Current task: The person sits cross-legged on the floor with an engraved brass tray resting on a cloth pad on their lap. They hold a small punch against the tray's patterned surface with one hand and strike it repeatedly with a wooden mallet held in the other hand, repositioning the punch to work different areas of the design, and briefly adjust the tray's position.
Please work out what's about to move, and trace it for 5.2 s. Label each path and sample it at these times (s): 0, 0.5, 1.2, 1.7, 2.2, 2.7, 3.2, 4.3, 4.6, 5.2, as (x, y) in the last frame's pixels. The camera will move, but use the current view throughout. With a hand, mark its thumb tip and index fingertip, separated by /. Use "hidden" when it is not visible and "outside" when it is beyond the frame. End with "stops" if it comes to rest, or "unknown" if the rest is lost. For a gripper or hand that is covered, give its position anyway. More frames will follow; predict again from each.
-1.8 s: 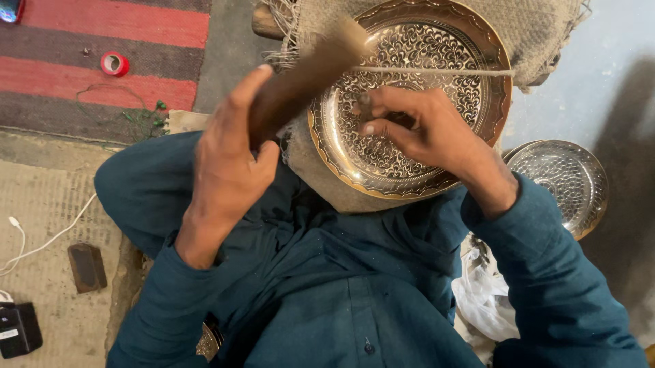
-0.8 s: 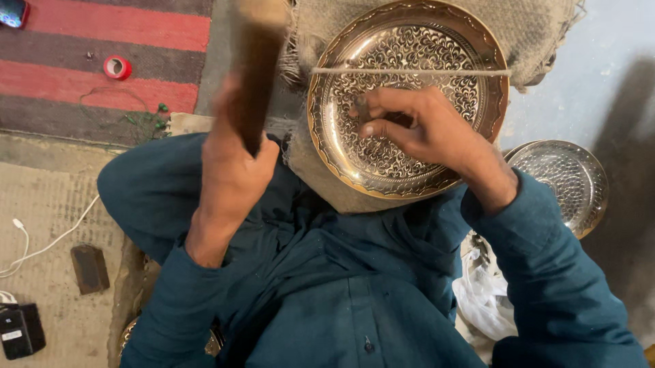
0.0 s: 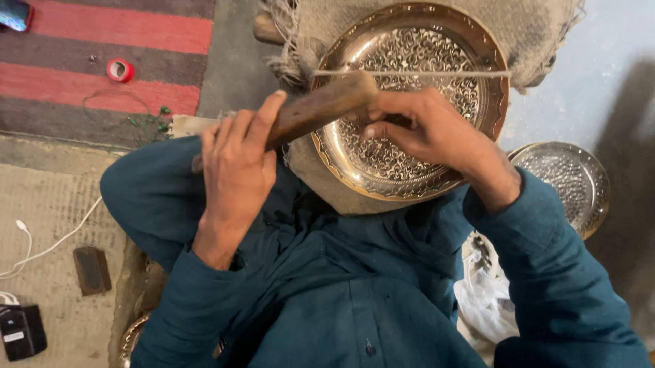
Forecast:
wooden stick mallet: (287, 124) (277, 126) (263, 145) (239, 122) (278, 119) (282, 108) (279, 115) (310, 100) (312, 110) (318, 111)
small metal punch: (362, 114) (352, 119) (336, 137) (330, 118) (350, 112) (362, 106) (376, 102) (387, 106) (393, 107) (405, 105)
left hand: (265, 146)/(275, 95) (256, 154)/(263, 99) (247, 172)/(247, 121) (250, 163)/(222, 114) (256, 146)/(266, 89) (262, 139)/(260, 80) (261, 148)/(263, 92) (296, 143)/(294, 72) (285, 139)/(306, 77) (290, 140)/(312, 78)
right hand: (368, 133)/(358, 118) (358, 141)/(353, 128) (341, 159)/(328, 143) (338, 140)/(336, 128) (357, 132)/(346, 117) (368, 125)/(358, 113) (375, 125)/(373, 115) (390, 130)/(384, 114) (396, 128)/(393, 119) (408, 127)/(400, 111)

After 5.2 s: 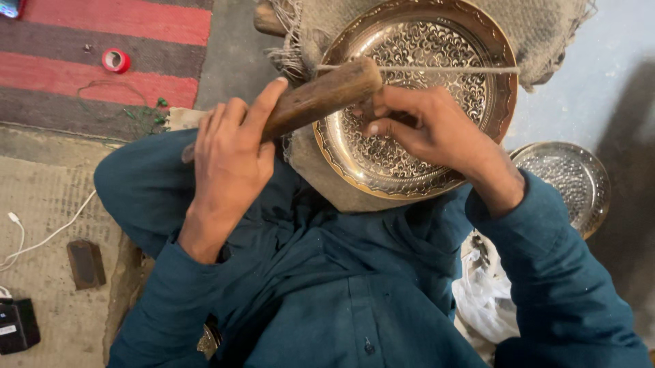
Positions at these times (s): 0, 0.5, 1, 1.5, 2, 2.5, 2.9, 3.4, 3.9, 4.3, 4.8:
wooden stick mallet: (286, 112) (286, 124) (299, 121) (301, 105) (273, 106) (265, 108) (288, 125) (270, 118) (282, 138) (279, 138) (239, 121)
small metal punch: (368, 108) (376, 103) (376, 111) (376, 113) (373, 117) (370, 124) (367, 127) (362, 126) (361, 130) (358, 131) (343, 133)
left hand: (260, 140)/(277, 81) (286, 170)/(274, 114) (278, 156)/(290, 96) (274, 143)/(279, 80) (273, 145)/(271, 90) (278, 145)/(253, 90) (266, 147)/(270, 93) (269, 158)/(253, 102) (257, 160)/(271, 109) (255, 162)/(267, 110) (253, 160)/(229, 112)
right hand: (372, 129)/(364, 114) (378, 125)/(378, 112) (377, 131)/(374, 117) (378, 134)/(372, 119) (377, 138)/(369, 123) (379, 145)/(372, 132) (373, 148)/(366, 133) (365, 149)/(364, 137) (366, 150)/(363, 138) (362, 151)/(358, 142) (349, 154)/(340, 133)

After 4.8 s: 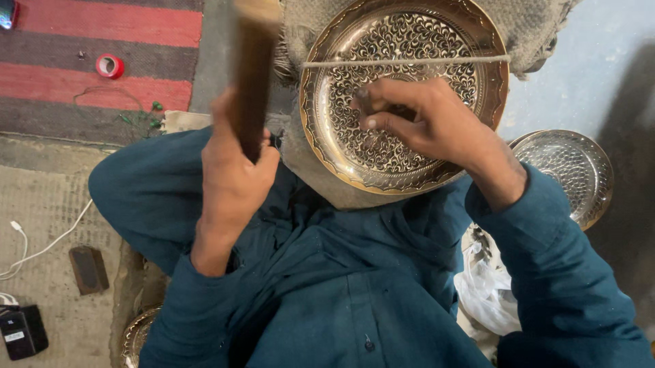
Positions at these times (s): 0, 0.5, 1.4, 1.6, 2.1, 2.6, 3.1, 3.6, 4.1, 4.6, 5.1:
wooden stick mallet: (251, 94) (225, 205) (276, 292) (276, 292) (276, 292) (243, 288) (241, 267) (216, 211) (225, 148) (239, 149) (232, 125)
small metal punch: (362, 102) (556, 24) (545, 78) (547, 75) (592, 91) (494, 182) (384, 134) (337, 117) (333, 119) (350, 127) (349, 131)
engraved brass tray: (404, 92) (404, 92) (401, 92) (409, 89) (386, 99) stops
left hand: (266, 138)/(239, 86) (233, 228)/(231, 195) (319, 136)/(303, 135) (312, 67)/(306, 64) (254, 90)/(245, 108) (244, 301)/(250, 269) (241, 258)/(260, 242) (244, 232)/(229, 195) (235, 179)/(221, 124) (247, 186)/(237, 136) (226, 160)/(235, 111)
right hand: (369, 125)/(358, 103) (539, 40)/(543, 32) (520, 71)/(520, 63) (527, 65)/(525, 57) (586, 60)/(578, 89) (494, 180)/(499, 163) (376, 141)/(383, 125) (332, 135)/(333, 114) (329, 134)/(333, 119) (341, 142)/(344, 125) (340, 138)/(349, 124)

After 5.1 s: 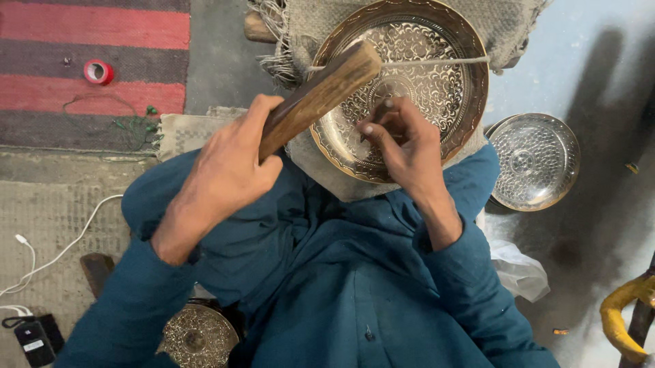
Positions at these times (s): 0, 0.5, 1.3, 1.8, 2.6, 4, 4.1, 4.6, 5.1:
wooden stick mallet: (292, 116) (303, 83) (266, 87) (290, 80) (279, 88) (280, 83) (279, 110) (271, 138) (288, 119)
small metal punch: (376, 120) (375, 118) (374, 116) (375, 116) (378, 117) (406, 99) (387, 103) (361, 113) (360, 114)
left hand: (269, 153)/(277, 106) (271, 123)/(292, 55) (250, 90)/(295, 47) (263, 109)/(292, 55) (258, 90)/(297, 52) (263, 137)/(261, 71) (264, 163)/(257, 102) (278, 185)/(257, 140) (264, 152)/(273, 95)
right hand: (367, 127)/(376, 113) (365, 126)/(375, 111) (364, 124)/(371, 108) (366, 125)/(374, 102) (369, 127)/(373, 104) (398, 104)/(402, 85) (385, 114)/(388, 88) (360, 127)/(360, 113) (358, 128)/(357, 113)

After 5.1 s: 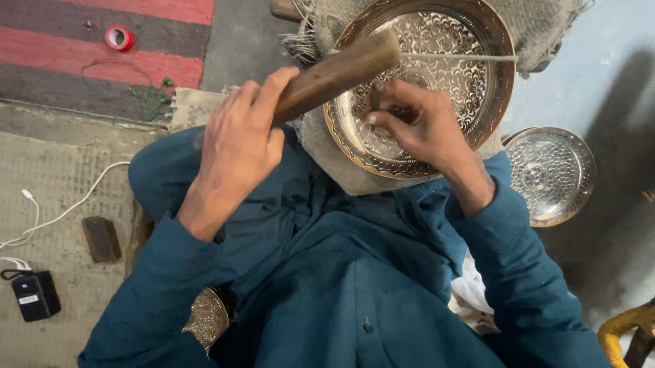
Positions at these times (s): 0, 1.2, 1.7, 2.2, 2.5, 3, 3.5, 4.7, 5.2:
wooden stick mallet: (300, 94) (313, 81) (318, 55) (308, 81) (295, 63) (308, 45) (318, 76) (316, 54) (304, 59)
small metal punch: (374, 102) (375, 100) (377, 94) (379, 93) (381, 89) stops
left hand: (272, 130)/(288, 71) (281, 97)/(312, 45) (296, 97)/(305, 23) (276, 109)/(306, 45) (280, 124)/(274, 63) (302, 95)/(294, 12) (284, 90)/(319, 37) (286, 100)/(303, 38) (280, 103)/(280, 44)
right hand: (370, 117)/(371, 101) (371, 116)/(375, 101) (375, 114)/(374, 101) (375, 112)/(379, 100) (379, 107)/(384, 99) (377, 110)/(379, 94) (379, 110)/(385, 101) stops

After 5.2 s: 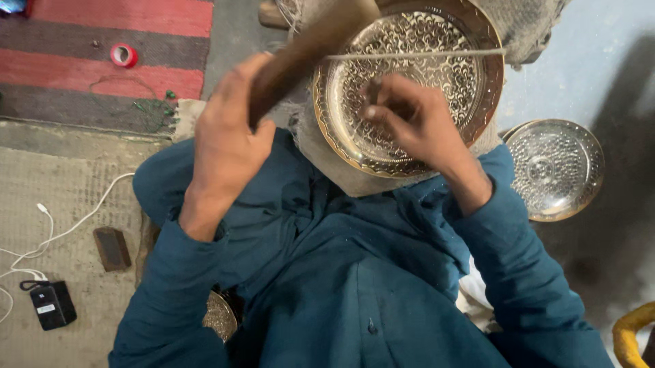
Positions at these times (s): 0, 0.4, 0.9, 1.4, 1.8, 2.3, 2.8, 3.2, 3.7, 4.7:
wooden stick mallet: (287, 72) (304, 93) (305, 98) (308, 84) (302, 89) (298, 87) (286, 92) (300, 87) (309, 75) (319, 69)
left hand: (267, 114)/(260, 60) (285, 132)/(281, 77) (276, 116)/(298, 58) (282, 116)/(292, 51) (276, 114)/(289, 54) (281, 123)/(289, 60) (263, 123)/(273, 62) (287, 131)/(289, 65) (280, 103)/(310, 32) (292, 114)/(307, 42)

